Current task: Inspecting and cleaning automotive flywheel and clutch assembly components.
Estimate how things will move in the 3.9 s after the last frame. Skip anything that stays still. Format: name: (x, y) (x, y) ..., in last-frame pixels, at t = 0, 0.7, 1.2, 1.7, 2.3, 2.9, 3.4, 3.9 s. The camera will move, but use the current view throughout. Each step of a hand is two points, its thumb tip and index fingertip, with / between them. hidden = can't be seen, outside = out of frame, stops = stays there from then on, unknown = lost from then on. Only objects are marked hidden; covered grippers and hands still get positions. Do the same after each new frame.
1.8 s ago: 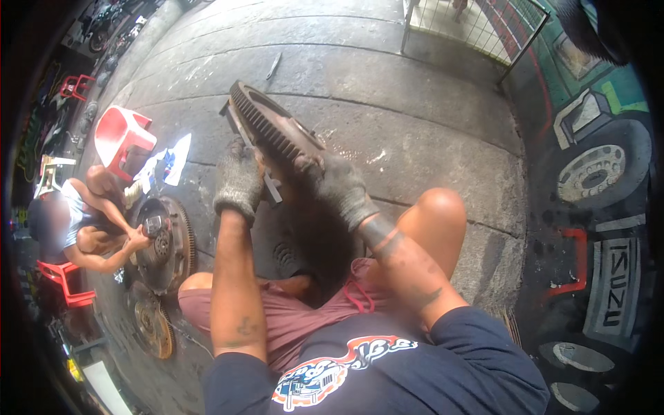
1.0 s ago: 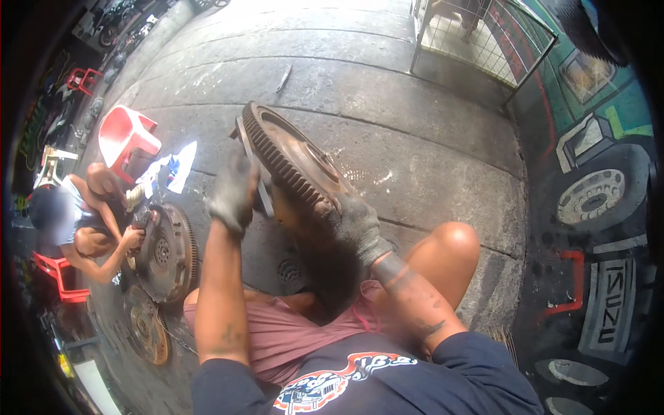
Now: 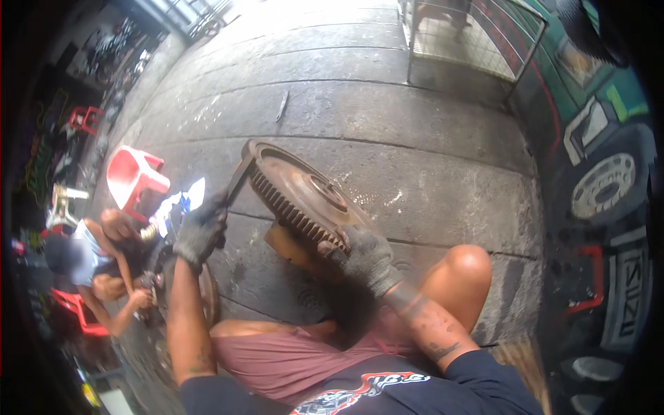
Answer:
large rusty toothed flywheel with raised lugs: (313, 213) (312, 208) (305, 215) (307, 209) (304, 209) (279, 199) (286, 182) (293, 189)
flat dark metal scraper bar: (233, 185) (252, 178) (249, 207) (268, 172) (276, 235) (296, 191) (292, 209) (289, 213)
left hand: (225, 210)/(229, 191) (240, 212)/(242, 188) (242, 240)/(246, 216) (260, 218)/(257, 195) (275, 264)/(271, 240) (295, 242)/(292, 215) (292, 246)/(283, 218) (293, 242)/(287, 219)
right hand: (324, 247)/(340, 237) (318, 242)/(336, 234) (313, 238)/(329, 226) (312, 227)/(326, 220) (309, 220)/(323, 215) (315, 213)/(317, 206) (308, 186)/(315, 185) (336, 210)/(332, 195)

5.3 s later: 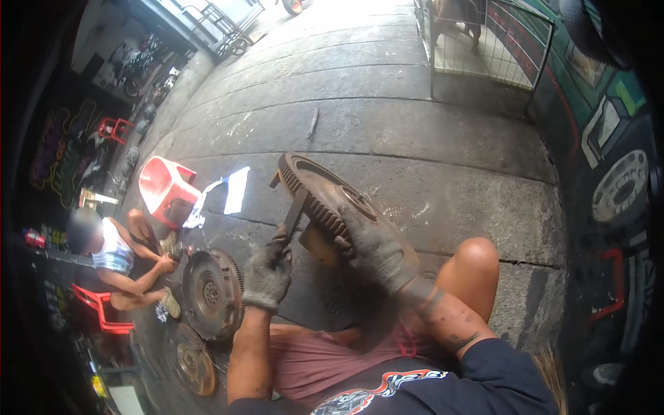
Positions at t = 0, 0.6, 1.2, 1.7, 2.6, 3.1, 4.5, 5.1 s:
large rusty toothed flywheel with raised lugs: (337, 218) (335, 210) (336, 220) (335, 221) (328, 208) (331, 200) (320, 211) (328, 214)
flat dark metal scraper bar: (292, 220) (297, 170) (277, 181) (287, 160) (291, 210) (337, 226) (288, 189) (294, 196)
left hand: (285, 249)/(286, 227) (289, 205)/(287, 188) (273, 203)/(274, 189) (278, 183)/(279, 171) (301, 217)/(294, 207) (335, 215)/(333, 210) (302, 193)/(295, 188) (295, 191)/(296, 188)
right hand: (341, 240)/(347, 205) (343, 242)/(348, 208) (342, 254)/(345, 222) (343, 255)/(346, 220) (343, 224)/(345, 192) (344, 209)/(343, 190) (345, 215)/(342, 200) (354, 235)/(351, 217)

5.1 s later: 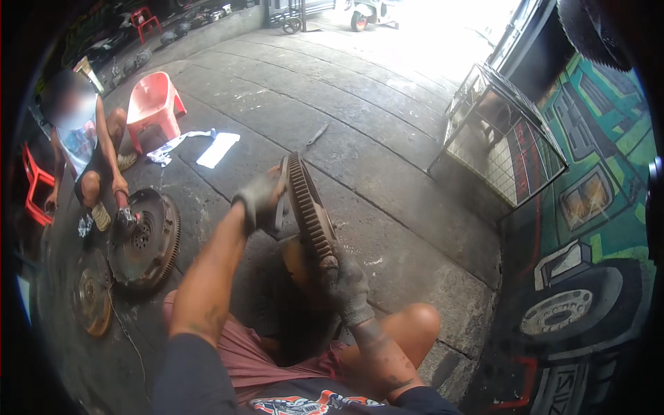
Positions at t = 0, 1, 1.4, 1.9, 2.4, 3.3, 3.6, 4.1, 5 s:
large rusty toothed flywheel with raised lugs: (313, 228) (314, 228) (315, 222) (320, 221) (318, 219) (318, 221) (316, 218) (306, 222) (304, 218)
flat dark metal scraper bar: (282, 194) (303, 272) (302, 242) (312, 217) (310, 262) (280, 210) (291, 198) (289, 181) hidden
left hand: (287, 189)/(287, 187) (292, 235)/(303, 245) (300, 221)/(304, 220) (308, 212)/(310, 215) (305, 232)/(312, 249) (270, 231)/(273, 211) (289, 205)/(295, 191) (300, 203)/(299, 189) (294, 216)/(302, 212)
right hand: (330, 258)/(332, 241) (327, 252)/(330, 238) (328, 234)/(329, 227) (332, 232)/(332, 230) (336, 229)/(336, 228) (327, 227)/(331, 226) (332, 225)/(334, 226) (330, 227)/(335, 228) (322, 211)/(324, 212)

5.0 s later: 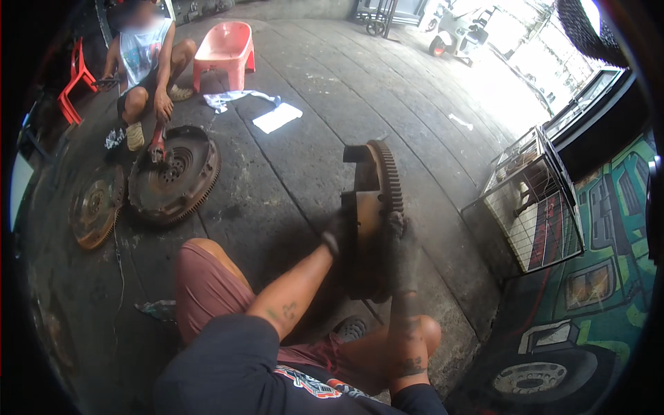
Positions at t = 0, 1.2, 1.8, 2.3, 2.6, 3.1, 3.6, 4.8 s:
flat dark metal scraper bar: hidden (371, 167) (360, 162) (376, 161) (362, 196) (379, 172) hidden hidden
left hand: (355, 210)/(363, 209) (358, 173)/(365, 166) (358, 172)/(354, 165) (370, 172)/(372, 166) (375, 193)/(374, 180) (374, 217)/(372, 202) (379, 220)/(377, 207) (370, 222)/(373, 220)
right hand: (397, 216)/(394, 217) (403, 226)/(402, 230) (392, 223)/(393, 225) (406, 221)/(398, 222) (404, 214)/(403, 220) (407, 212)/(406, 216) (413, 216)/(410, 221) (411, 235)/(406, 233)

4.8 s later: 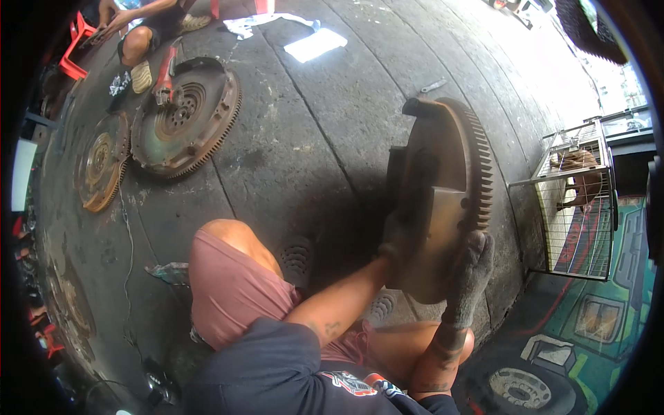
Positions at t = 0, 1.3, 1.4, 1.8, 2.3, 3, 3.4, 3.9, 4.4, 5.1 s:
large rusty toothed flywheel with raised lugs: (438, 199) (443, 186) (442, 185) (442, 185) (442, 194) (441, 201) (439, 185) (444, 207) (439, 215) (433, 202)
flat dark metal scraper bar: hidden (419, 159) (423, 167) (442, 118) (453, 113) (427, 159) hidden hidden hidden hidden
left hand: (416, 198)/(420, 194) (430, 178)/(426, 152) (430, 164)/(426, 140) (436, 138)/(441, 129) (441, 129)/(446, 118) (444, 154)/(447, 148) (436, 198)/(444, 172) (421, 217)/(423, 197) (422, 208)/(431, 206) (434, 186)/(435, 163)
right hand: (472, 241)/(465, 234) (481, 241)/(473, 236) (486, 234)/(476, 228) (486, 229)/(477, 222) (485, 229)/(475, 223) (484, 205)/(480, 198) (480, 160)/(482, 153) (484, 193)/(484, 184) (471, 245)/(466, 234) (482, 232)/(480, 224)

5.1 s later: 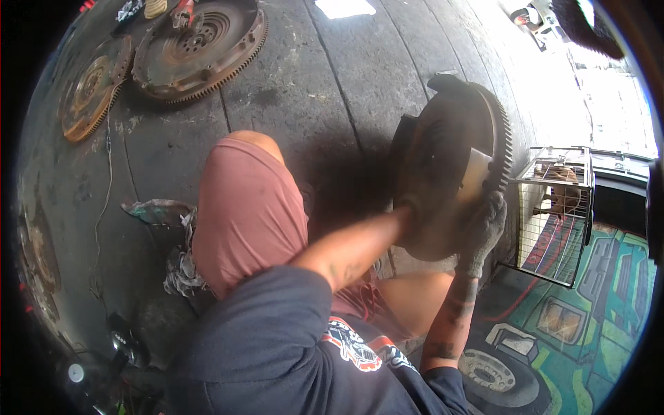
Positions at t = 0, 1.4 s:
left hand: (461, 150)/(461, 131) (455, 156)/(454, 143)

